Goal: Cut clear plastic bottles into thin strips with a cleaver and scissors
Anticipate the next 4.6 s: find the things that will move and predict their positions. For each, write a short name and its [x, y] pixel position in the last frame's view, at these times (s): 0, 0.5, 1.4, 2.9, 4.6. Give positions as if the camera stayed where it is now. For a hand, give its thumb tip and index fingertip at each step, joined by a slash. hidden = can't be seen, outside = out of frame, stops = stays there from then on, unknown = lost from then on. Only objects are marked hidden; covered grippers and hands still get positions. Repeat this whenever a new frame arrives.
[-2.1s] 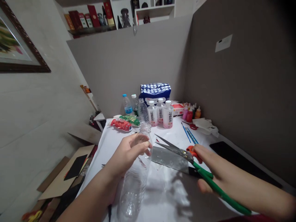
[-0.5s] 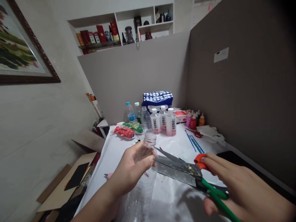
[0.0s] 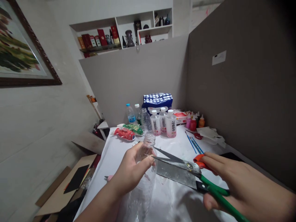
scissors with green and red handles: [196, 170] [192, 161] [196, 166] [195, 176] [193, 164]
clear plastic bottle: [142, 185] [141, 184] [139, 189] [136, 195] [139, 194]
clear threaded bottle neck: [150, 139] [149, 138] [150, 141] [153, 147] [154, 142]
left hand: [153, 157]/[156, 156] [152, 154]/[152, 152] [160, 168]/[153, 156] [151, 177]/[160, 171] [160, 161]/[155, 166]
right hand: [198, 196]/[196, 174] [190, 178]/[199, 170] [193, 176]/[199, 172] [195, 200]/[199, 183] [184, 170]/[204, 178]

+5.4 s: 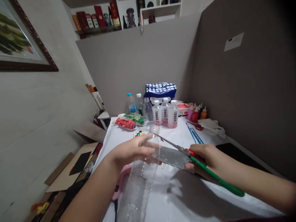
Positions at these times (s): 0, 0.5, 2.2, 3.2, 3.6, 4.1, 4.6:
clear plastic bottle: [140, 179] [141, 180] [141, 182] [139, 170] [141, 177] [141, 179] [140, 176]
clear threaded bottle neck: [155, 129] [155, 134] [157, 136] [158, 124] [157, 135] stops
left hand: [155, 151]/[159, 137] [159, 165]/[163, 147] [163, 162]/[160, 157] [149, 147]/[159, 136] [158, 166]/[161, 150] [153, 168]/[161, 154] [152, 167]/[158, 157]
right hand: [183, 164]/[196, 166] [188, 177]/[193, 164] [184, 167]/[199, 169] [181, 162]/[194, 165] [190, 178]/[196, 168] [191, 174]/[200, 163] [183, 166]/[195, 165]

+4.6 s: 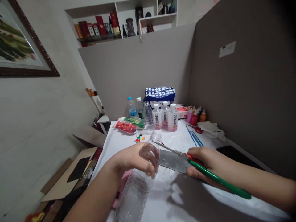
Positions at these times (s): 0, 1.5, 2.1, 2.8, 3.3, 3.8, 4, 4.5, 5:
scissors with green and red handles: [191, 162] [195, 159] [192, 168] [192, 166] [194, 166] [190, 164] [190, 164] [192, 166] [188, 164]
clear plastic bottle: [140, 182] [143, 181] [141, 182] [139, 184] [142, 185] [145, 183] [143, 182] [148, 182] [146, 185]
clear threaded bottle neck: [156, 138] [158, 134] [159, 139] [160, 141] [164, 141] [164, 141] [164, 142] [166, 142] [165, 144]
left hand: [152, 172]/[158, 162] [161, 159]/[160, 154] [159, 169]/[162, 160] [158, 171]/[159, 160] [163, 170]/[164, 163] [165, 169]/[162, 161] [164, 169]/[162, 163] [167, 168]/[165, 164] [167, 169]/[164, 163]
right hand: [184, 171]/[197, 170] [188, 165]/[204, 170] [191, 180]/[185, 169] [183, 173]/[194, 174] [185, 171]/[200, 175] [184, 172]/[191, 170] [181, 169]/[193, 170] [185, 171]/[197, 175] [180, 169]/[192, 171]

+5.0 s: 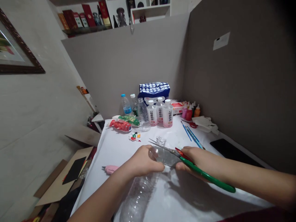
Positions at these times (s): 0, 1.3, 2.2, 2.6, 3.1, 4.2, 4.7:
scissors with green and red handles: [183, 160] [172, 140] [182, 147] [177, 151] [177, 151] [181, 150] [185, 151]
clear plastic bottle: [143, 184] [145, 190] [144, 149] [146, 149] [145, 151] [147, 160] [164, 173]
clear threaded bottle neck: [161, 142] hidden hidden [164, 129] stops
left hand: [163, 167]/[160, 161] [172, 187]/[170, 164] [150, 153]/[147, 136] [150, 153]/[149, 136] [150, 156]/[150, 139] [150, 174]/[156, 149] [171, 196]/[168, 163]
right hand: [176, 166]/[187, 167] [168, 157]/[177, 157] [175, 160]/[175, 149] [172, 165]/[173, 149] [171, 156]/[173, 150] [171, 156]/[179, 157] [172, 163]/[172, 163]

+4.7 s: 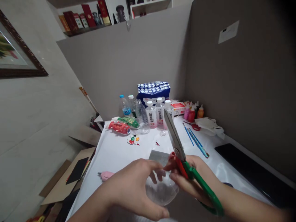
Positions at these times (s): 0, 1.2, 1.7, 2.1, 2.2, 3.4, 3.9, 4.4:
scissors with green and red handles: [184, 162] [174, 156] [175, 158] [175, 160] [175, 160] [186, 163] [183, 154] [184, 150]
clear plastic bottle: [160, 187] [139, 156] [139, 159] [141, 164] [141, 164] [146, 179] [161, 172] [141, 155]
left hand: [166, 219]/[165, 175] [142, 158]/[140, 141] [145, 159]/[144, 143] [144, 167]/[147, 145] [144, 168]/[147, 145] [146, 197]/[154, 166] [164, 195]/[165, 155] [141, 165]/[143, 142]
right hand: [169, 177]/[169, 175] [168, 168]/[171, 154] [169, 169]/[171, 156] [170, 167]/[172, 157] [170, 167]/[173, 157] [172, 168]/[177, 167] [172, 161]/[171, 160] [176, 162]/[171, 146]

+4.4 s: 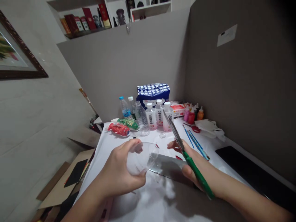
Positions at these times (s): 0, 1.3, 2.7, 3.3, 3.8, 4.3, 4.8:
scissors with green and red handles: [185, 154] [175, 161] [176, 160] [173, 158] [174, 159] [174, 159] [175, 162]
clear plastic bottle: [141, 158] [137, 162] [160, 174] [137, 158] [137, 157] [137, 160] [138, 166]
left hand: [141, 169]/[143, 145] [137, 170]/[143, 146] [160, 194]/[162, 159] [142, 167]/[140, 145] [143, 165]/[140, 141] [140, 170]/[141, 146] [138, 179]/[144, 153]
right hand: [177, 165]/[171, 149] [170, 168]/[174, 159] [173, 172]/[172, 170] [169, 174]/[174, 162] [168, 176]/[172, 158] [168, 172]/[172, 160] [170, 172]/[175, 162]

